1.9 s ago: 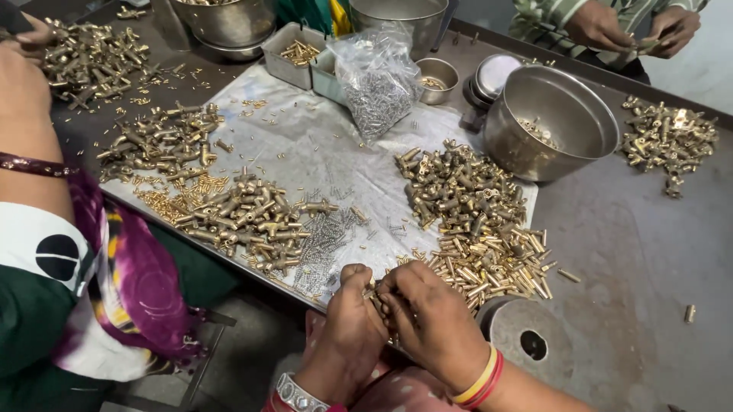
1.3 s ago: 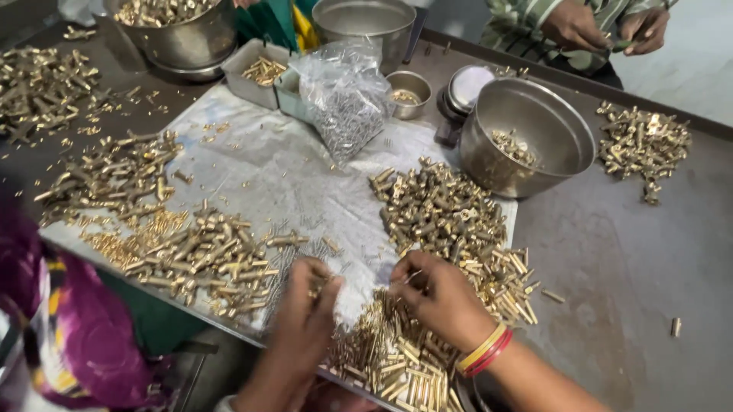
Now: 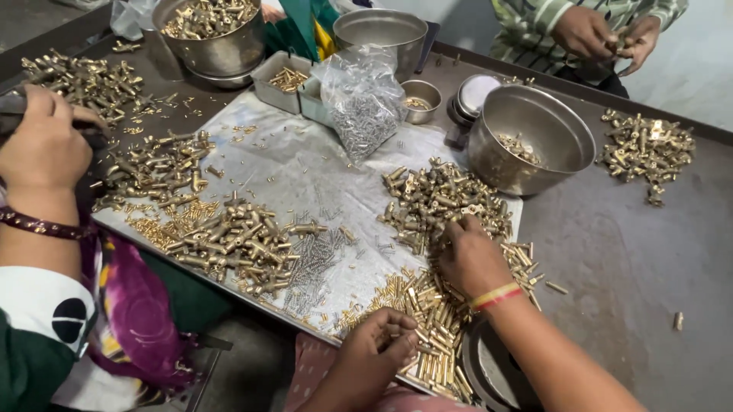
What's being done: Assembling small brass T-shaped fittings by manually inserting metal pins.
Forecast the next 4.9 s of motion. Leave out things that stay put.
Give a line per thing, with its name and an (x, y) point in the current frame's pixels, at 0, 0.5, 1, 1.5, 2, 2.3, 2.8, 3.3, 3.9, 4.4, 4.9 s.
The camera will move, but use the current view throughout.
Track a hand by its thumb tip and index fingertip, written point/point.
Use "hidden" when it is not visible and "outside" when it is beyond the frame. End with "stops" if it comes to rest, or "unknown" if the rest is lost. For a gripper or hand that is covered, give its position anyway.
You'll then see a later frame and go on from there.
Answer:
brass T-shaped fitting: hidden hidden (364, 297) (387, 294) (381, 277) (389, 280) (383, 285) (379, 279) (356, 273) (373, 263) (384, 259)
left hand: (412, 340)/(413, 331) (414, 343)/(419, 311) (367, 309)/(366, 289) (408, 296)/(402, 283) (403, 279)/(394, 262) (400, 289)/(396, 262) (392, 297)/(390, 265) (392, 290)/(389, 271) (370, 279)/(360, 263) (384, 268)/(380, 256) (395, 266)/(392, 254)
right hand: (446, 258)/(448, 230) (411, 306)/(423, 302) (390, 264)/(388, 258) (420, 294)/(421, 284) (425, 278)/(416, 271) (406, 277)/(402, 271) (391, 293)/(397, 285) (414, 281)/(410, 270) (415, 288)/(406, 277) (405, 304)/(393, 281) (407, 288)/(403, 273)

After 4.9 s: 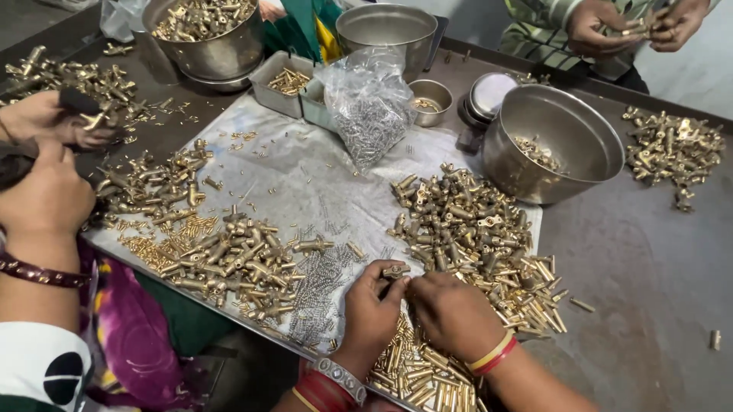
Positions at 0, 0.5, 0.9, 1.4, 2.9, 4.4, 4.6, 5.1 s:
brass T-shaped fitting: (394, 272) (414, 281) (420, 285) (418, 298) (394, 299) (390, 298) stops
left hand: (407, 281)/(403, 267) (423, 290)/(418, 272) (432, 293)/(425, 273) (433, 311)/(426, 289) (382, 272)/(404, 280) (375, 277)/(379, 279) (376, 278)/(380, 280) (374, 280)/(377, 286)
right hand: (421, 306)/(415, 288) (432, 261)/(432, 253) (438, 264)/(438, 255) (434, 278)/(436, 271) (407, 292)/(399, 267) (443, 299)/(433, 293) (443, 300)/(431, 295) (409, 305)/(399, 295)

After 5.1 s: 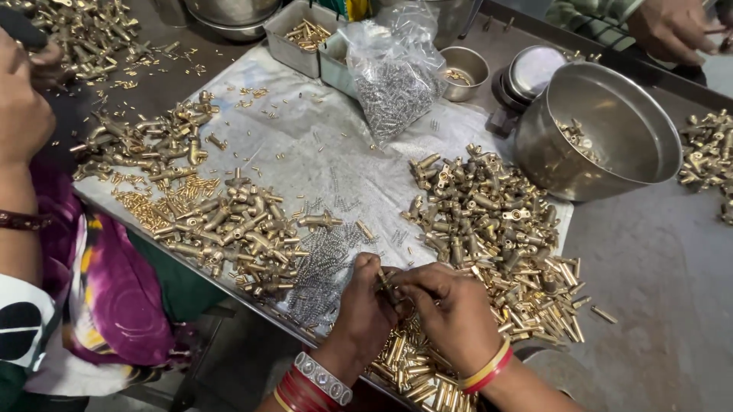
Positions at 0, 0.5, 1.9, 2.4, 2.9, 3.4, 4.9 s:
brass T-shaped fitting: hidden hidden (448, 241) (395, 288) (416, 293) (413, 285) (410, 279)
left hand: (375, 260)/(378, 267) (376, 262)/(381, 264) (369, 256)/(365, 247) (404, 299)/(407, 294) (416, 302)/(417, 283) (417, 300)/(421, 272) (412, 289)/(409, 279)
right hand: (410, 291)/(400, 279) (399, 291)/(403, 277) (447, 255)/(445, 234) (435, 260)/(429, 247) (431, 277)/(428, 267) (430, 290)/(427, 277) (447, 262)/(443, 256)

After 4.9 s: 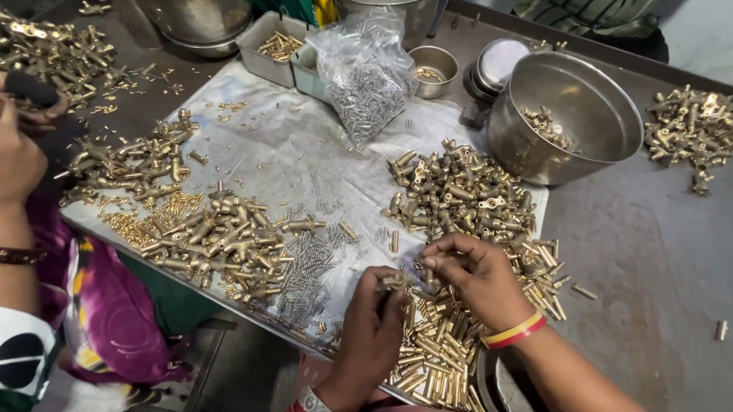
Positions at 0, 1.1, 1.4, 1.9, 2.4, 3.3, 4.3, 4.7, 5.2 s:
brass T-shaped fitting: (395, 282) (403, 302) (403, 299) (385, 311) (370, 292) (370, 303) hidden hidden hidden
left hand: (398, 291)/(394, 281) (414, 306)/(409, 292) (415, 306)/(411, 290) (369, 277)/(392, 289) (357, 274)/(357, 281) (356, 276)/(362, 277) (312, 245)/(297, 227) (345, 272)/(361, 264) (371, 283)/(360, 269)
right hand: (431, 262)/(426, 256) (418, 283)/(412, 275) (418, 285)/(412, 272) (391, 304)/(388, 256) (401, 260)/(397, 253) (379, 299)/(378, 292) (444, 248)/(433, 228) (419, 273)/(403, 262) (410, 286)/(405, 277)

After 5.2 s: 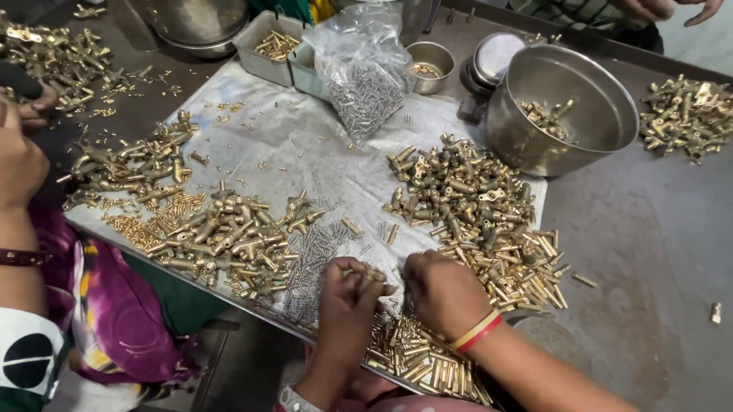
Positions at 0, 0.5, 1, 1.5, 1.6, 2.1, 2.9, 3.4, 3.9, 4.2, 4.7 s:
brass T-shaped fitting: (366, 280) (405, 297) (392, 295) (382, 276) (385, 273) (402, 294) (410, 288) (405, 308) (402, 311) (385, 302) (391, 308)
left hand: (377, 283)/(366, 269) (412, 309)/(395, 289) (407, 301)/(388, 273) (394, 285)/(382, 268) (392, 287)/(383, 266) (411, 302)/(402, 280) (414, 297)/(404, 285) (383, 281)/(414, 290) (381, 283)/(399, 285) (365, 275)/(378, 282) (376, 286)/(375, 288)
right hand: (415, 284)/(410, 275) (413, 288)/(415, 284) (418, 291)/(410, 287) (400, 248)/(388, 236) (405, 252)/(394, 238) (414, 271)/(416, 266) (413, 269)/(414, 267) (408, 310)/(400, 284) (407, 276)/(401, 257) (402, 249)/(394, 238) (417, 264)/(411, 251)

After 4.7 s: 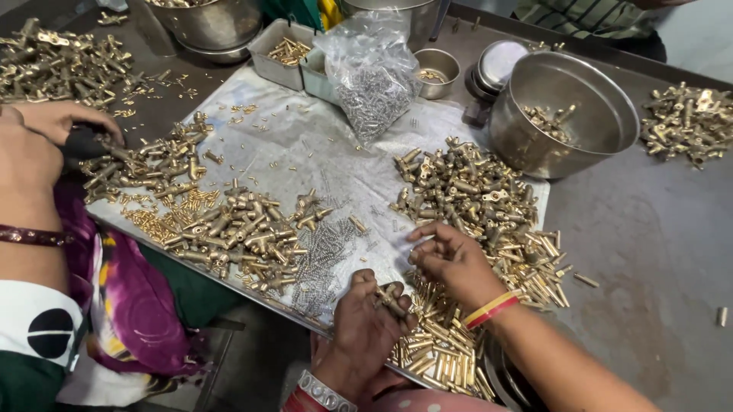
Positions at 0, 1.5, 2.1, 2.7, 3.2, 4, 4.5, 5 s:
brass T-shaped fitting: hidden hidden (407, 201) (419, 319) (365, 281) (371, 272) stops
left hand: (376, 280)/(375, 282) (370, 277)/(375, 275) (274, 216)/(272, 200) (434, 328)/(424, 299) (379, 285)/(369, 271) (378, 281)/(372, 264) (381, 286)/(374, 267) (384, 282)/(377, 268)
right hand: (417, 260)/(411, 247) (395, 296)/(395, 283) (413, 217)/(407, 198) (436, 300)/(434, 293) (397, 238)/(393, 227) (396, 245)/(391, 234) (381, 237)/(382, 231) (409, 212)/(402, 205)

